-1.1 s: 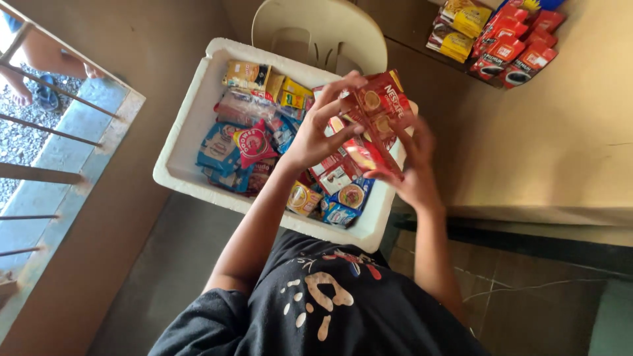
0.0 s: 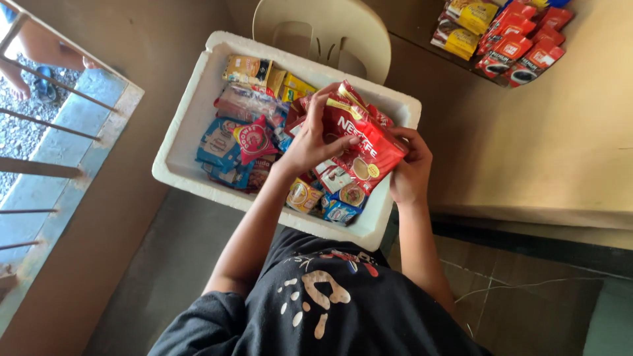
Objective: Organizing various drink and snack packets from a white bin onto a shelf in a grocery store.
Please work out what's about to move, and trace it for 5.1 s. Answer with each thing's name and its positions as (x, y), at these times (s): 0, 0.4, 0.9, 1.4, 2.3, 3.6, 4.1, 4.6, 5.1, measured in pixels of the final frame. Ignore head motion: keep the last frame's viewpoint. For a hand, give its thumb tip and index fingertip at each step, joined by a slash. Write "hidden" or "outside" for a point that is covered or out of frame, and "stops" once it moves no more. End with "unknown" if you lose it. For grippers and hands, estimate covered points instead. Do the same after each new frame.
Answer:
bunch of red Nescafe Original sachets: (358, 138) (362, 131) (397, 107) (352, 128) (352, 113) (335, 105) (331, 125) (339, 138) (337, 145)
left hand: (356, 140)/(332, 92) (354, 123)/(342, 95) (374, 88)/(360, 71) (339, 112)/(325, 91) (329, 90)/(329, 81) (308, 82)/(310, 75) (310, 106)/(308, 90) (328, 154)/(295, 93) (324, 159)/(314, 120)
right hand: (387, 149)/(393, 132) (406, 137)/(401, 125) (339, 153)/(342, 138) (401, 120)/(389, 112) (401, 117)/(402, 110) (393, 110)/(377, 97) (395, 114)/(360, 108) (364, 138)/(365, 112) (332, 166)/(358, 124)

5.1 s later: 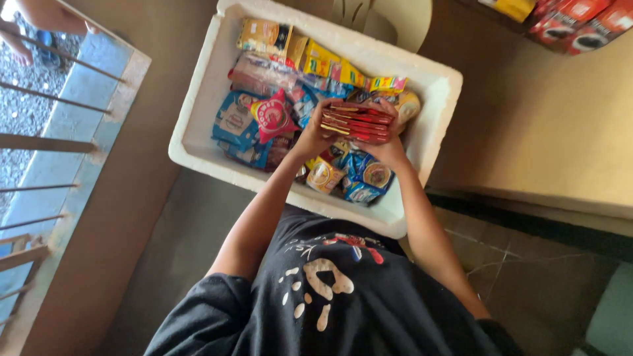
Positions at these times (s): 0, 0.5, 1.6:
bunch of red Nescafe Original sachets: (358, 123) (376, 114) outside
left hand: (344, 137)/(334, 95) (357, 126)/(347, 90) (426, 7)/outside
right hand: (353, 145)/(383, 100) (373, 134)/(397, 103) (454, 17)/outside

